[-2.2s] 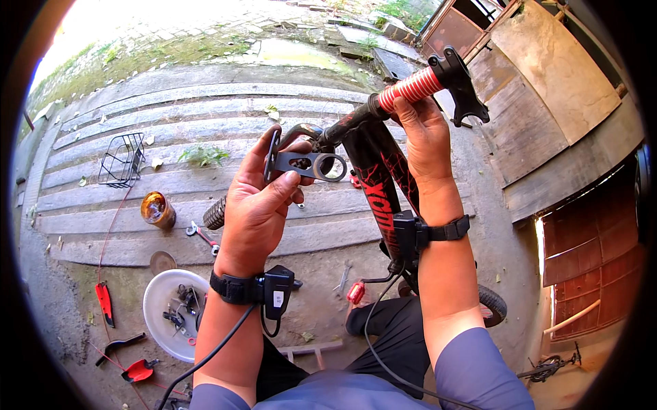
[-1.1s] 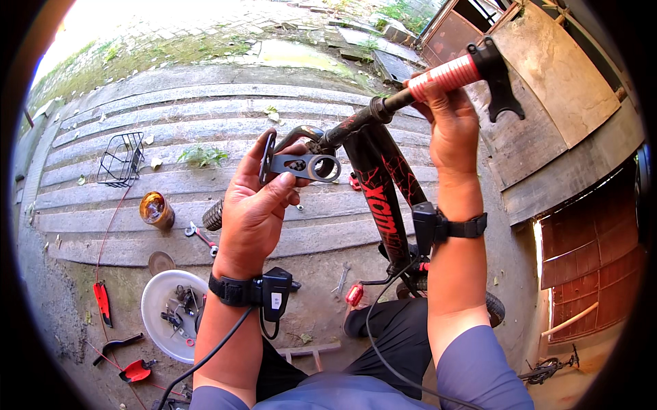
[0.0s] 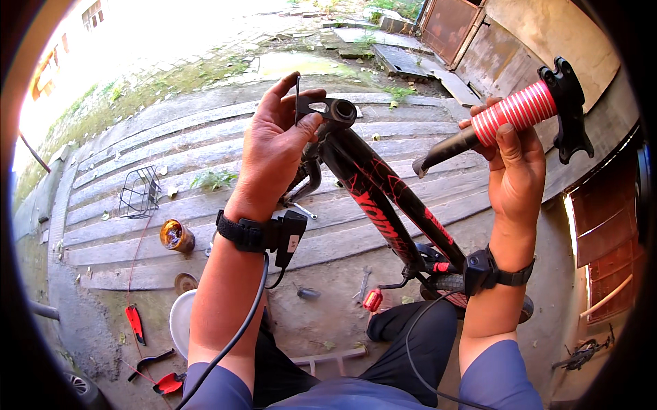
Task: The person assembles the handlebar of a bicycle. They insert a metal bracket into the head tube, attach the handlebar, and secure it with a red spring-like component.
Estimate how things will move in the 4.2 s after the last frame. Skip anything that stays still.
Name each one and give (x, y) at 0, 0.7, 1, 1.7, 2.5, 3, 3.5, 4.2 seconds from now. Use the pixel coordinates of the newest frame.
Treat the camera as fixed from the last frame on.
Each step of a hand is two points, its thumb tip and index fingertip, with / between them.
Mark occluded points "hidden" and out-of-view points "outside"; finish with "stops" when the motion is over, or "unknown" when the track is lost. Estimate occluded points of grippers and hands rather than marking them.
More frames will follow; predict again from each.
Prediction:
black metal bracket: (320, 108) (306, 117) (265, 166) (234, 192) (233, 215) (244, 214) (249, 198) (249, 196)
handlebar stem with red spring-like sleeve: (512, 114) (471, 167) (374, 247) (323, 282) (334, 295) (327, 299) (312, 298) (312, 298)
left hand: (317, 116)/(299, 77) (302, 126)/(285, 88) (268, 175)/(247, 133) (226, 207)/(210, 168) (231, 223)/(207, 189) (243, 225)/(217, 189) (248, 209)/(226, 173) (245, 205)/(226, 171)
right hand: (507, 128)/(491, 101) (448, 197)/(444, 169) (360, 272)/(358, 251) (317, 293)/(319, 290) (326, 302)/(330, 305) (322, 301)/(333, 297) (355, 229)/(354, 217) (338, 118)/(354, 102)

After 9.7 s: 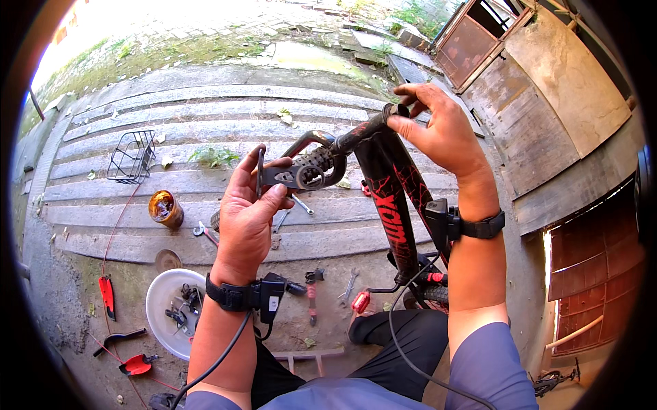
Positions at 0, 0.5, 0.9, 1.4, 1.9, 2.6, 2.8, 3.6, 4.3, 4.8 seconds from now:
black headset locknut: (399, 113) (400, 111) (401, 111) (401, 110) (400, 112) (430, 115) (429, 114) (425, 113) (418, 111) (414, 109)
right hand: (395, 119)/(400, 98) (394, 120)/(398, 97) (394, 115)/(400, 96) (398, 118)/(401, 98) (394, 118)/(401, 99) (433, 105)/(422, 98) (412, 107)/(403, 107) (400, 124)/(399, 106) stops

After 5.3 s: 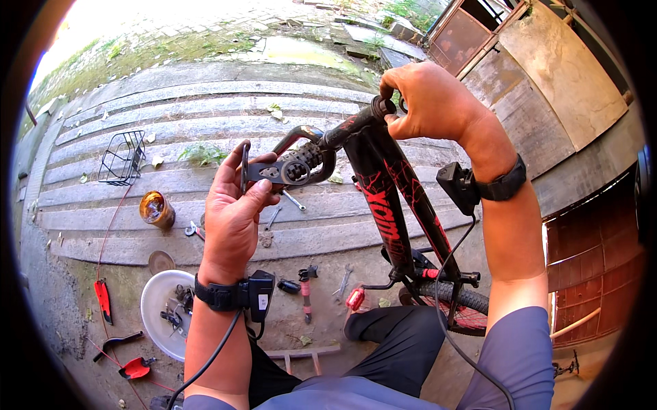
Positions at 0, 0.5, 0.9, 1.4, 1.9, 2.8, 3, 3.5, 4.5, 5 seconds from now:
black metal bracket: (269, 172) (277, 190) (297, 198) hidden hidden (315, 215) (305, 211) (340, 109) (357, 109) (351, 119)
black headset locknut: (403, 104) (405, 107) (406, 111) (407, 112) (404, 111) (469, 133) (465, 150) (454, 165) stops
rusty ring washer: (384, 108) (385, 108) (384, 112) (385, 112) (384, 113) (454, 135) (454, 147) (444, 152) stops
left hand: (264, 183)/(248, 143) (265, 178)/(264, 150) (317, 191)/(307, 183) (332, 191)/(311, 175) (328, 183)/(316, 175) (324, 189)/(309, 182) (300, 192)/(295, 177) (339, 129)/(323, 72) (362, 128)/(335, 69) (360, 136)/(326, 86)
right hand: (390, 117)/(394, 95) (391, 118)/(393, 95) (393, 122)/(394, 102) (397, 121)/(392, 98) (396, 119)/(392, 98) (456, 141)/(445, 120) (456, 152)/(446, 133) (445, 161)/(440, 144) (457, 158)/(438, 140) (459, 156)/(435, 137)

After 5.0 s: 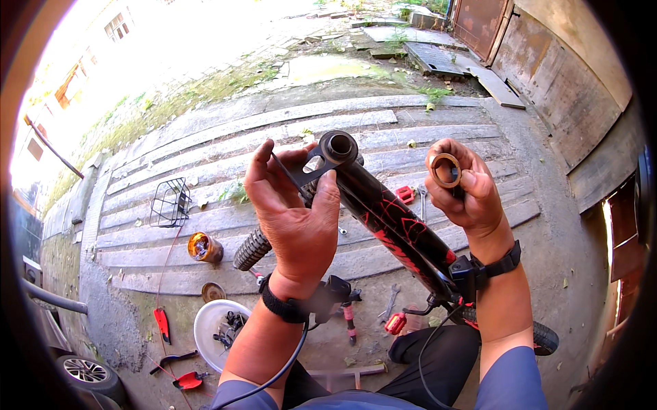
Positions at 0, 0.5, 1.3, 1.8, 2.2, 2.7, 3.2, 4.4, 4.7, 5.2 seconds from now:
black metal bracket: (311, 165) (313, 166) (315, 168) (317, 167) (318, 167) (318, 167) hidden (321, 162) stops
black headset locknut: (456, 184) (428, 168) (377, 143) (376, 144) (376, 144) (378, 144) (384, 148) (394, 152) hidden hidden
rusty ring washer: (446, 170) (393, 122) (344, 144) stops
right hand: (464, 175)/(433, 155) (401, 127)/(386, 120) (357, 156)/(348, 128) (357, 156)/(345, 128) (360, 156)/(342, 128) (357, 158)/(341, 126) (360, 161)/(343, 128) stops

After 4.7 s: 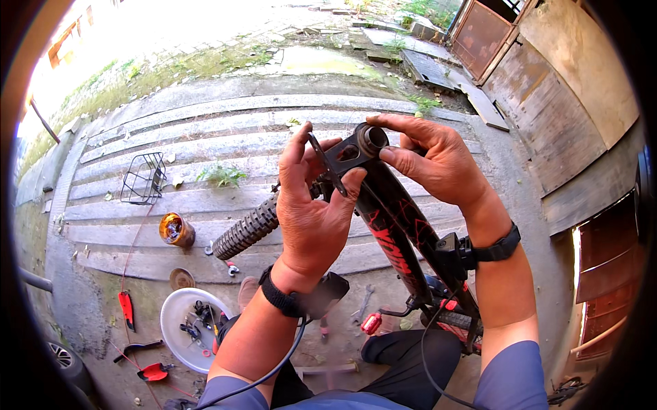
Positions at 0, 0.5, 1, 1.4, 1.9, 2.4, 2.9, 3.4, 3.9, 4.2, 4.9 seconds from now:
black headset locknut: hidden hidden hidden hidden hidden (419, 118) (400, 121) (384, 125) (379, 132) (379, 133) (425, 118)
left hand: (361, 173)/(304, 127) (362, 172)/(305, 119) (360, 167)/(317, 110) (358, 170)/(315, 122) (357, 171)/(316, 120) unknown
right hand: (384, 155)/(373, 120) (384, 159)/(371, 122) (383, 159)/(372, 117) (383, 158)/(373, 120) (384, 157)/(374, 120) (436, 132)/(406, 99) (412, 137)/(394, 102) (388, 142)/(384, 111) (386, 153)/(378, 117) (387, 148)/(382, 115) (440, 127)/(419, 100)

